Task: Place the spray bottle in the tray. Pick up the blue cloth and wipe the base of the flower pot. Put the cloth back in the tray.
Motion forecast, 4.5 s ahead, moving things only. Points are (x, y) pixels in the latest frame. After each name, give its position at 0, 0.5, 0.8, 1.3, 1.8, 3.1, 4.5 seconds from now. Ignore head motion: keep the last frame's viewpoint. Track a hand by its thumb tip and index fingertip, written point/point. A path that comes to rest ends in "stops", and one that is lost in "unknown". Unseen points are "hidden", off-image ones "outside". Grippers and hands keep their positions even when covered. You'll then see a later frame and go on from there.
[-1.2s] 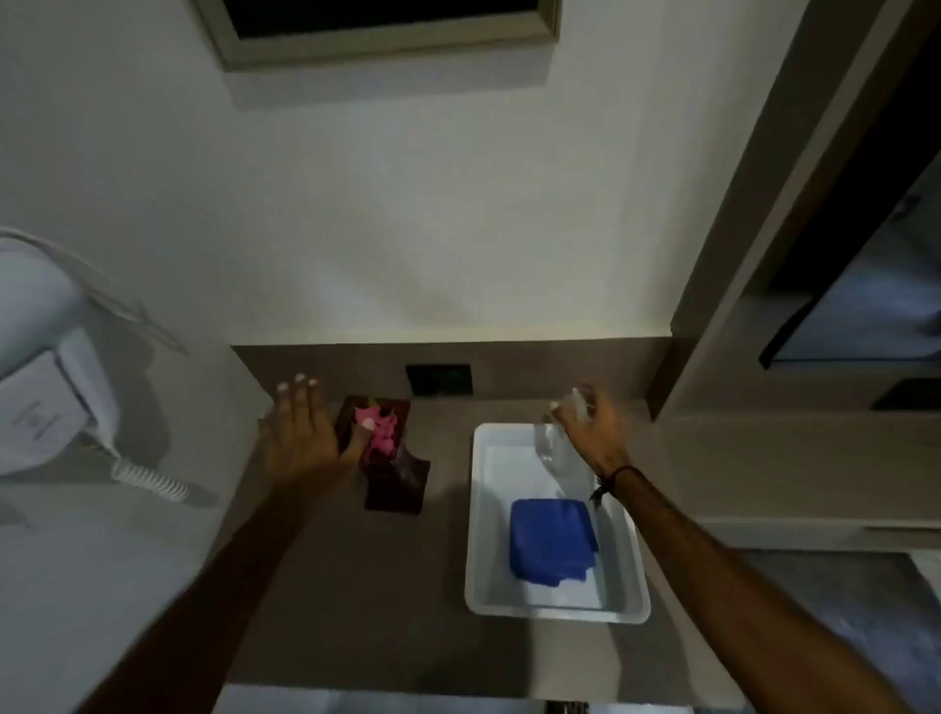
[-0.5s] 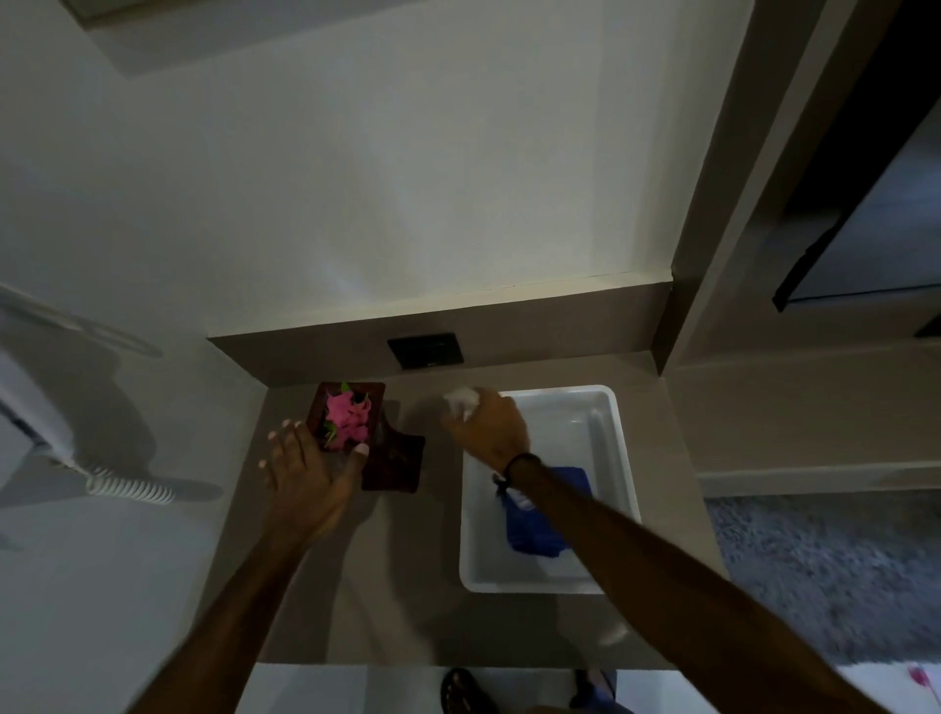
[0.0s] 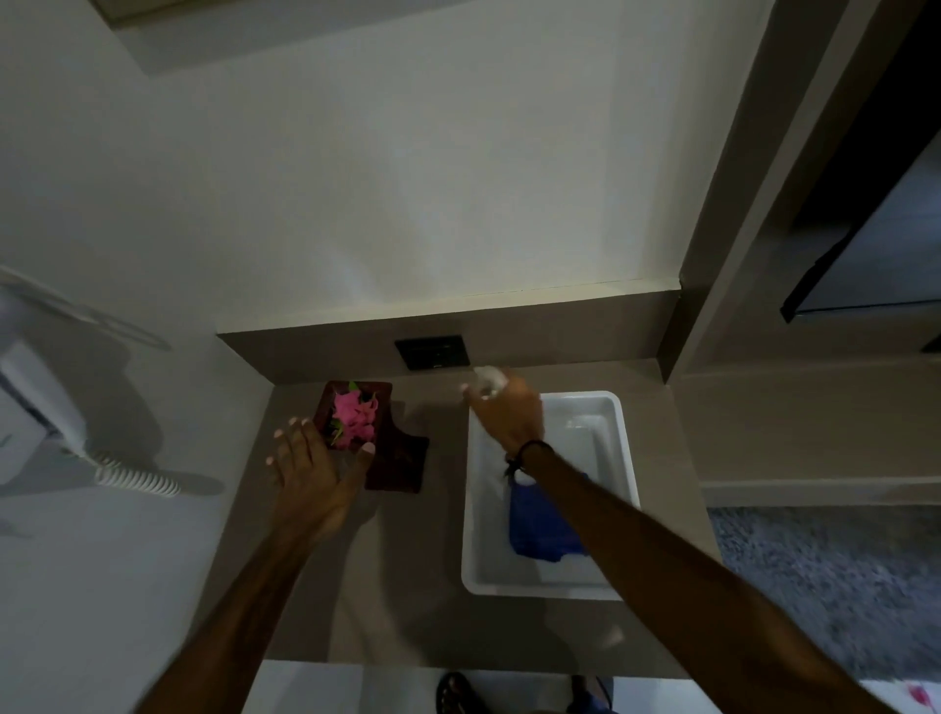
clear spray bottle: (500, 412) (555, 405) (548, 412) stops
blue cloth: (541, 524) (541, 524) (532, 519) (457, 463) (400, 453) (388, 435) (501, 476)
left hand: (366, 449)/(303, 423) (367, 449)/(304, 423) (370, 453)/(304, 424) (370, 452)/(304, 422) (369, 451)/(305, 422) (370, 448)/(302, 421) (487, 470)/(481, 452)
right hand: (466, 384)/(480, 383) (529, 405)/(561, 389) (530, 516)/(561, 487) (456, 443)/(470, 441) (411, 466)/(409, 463) (406, 444)/(409, 446) (521, 466)/(517, 443)

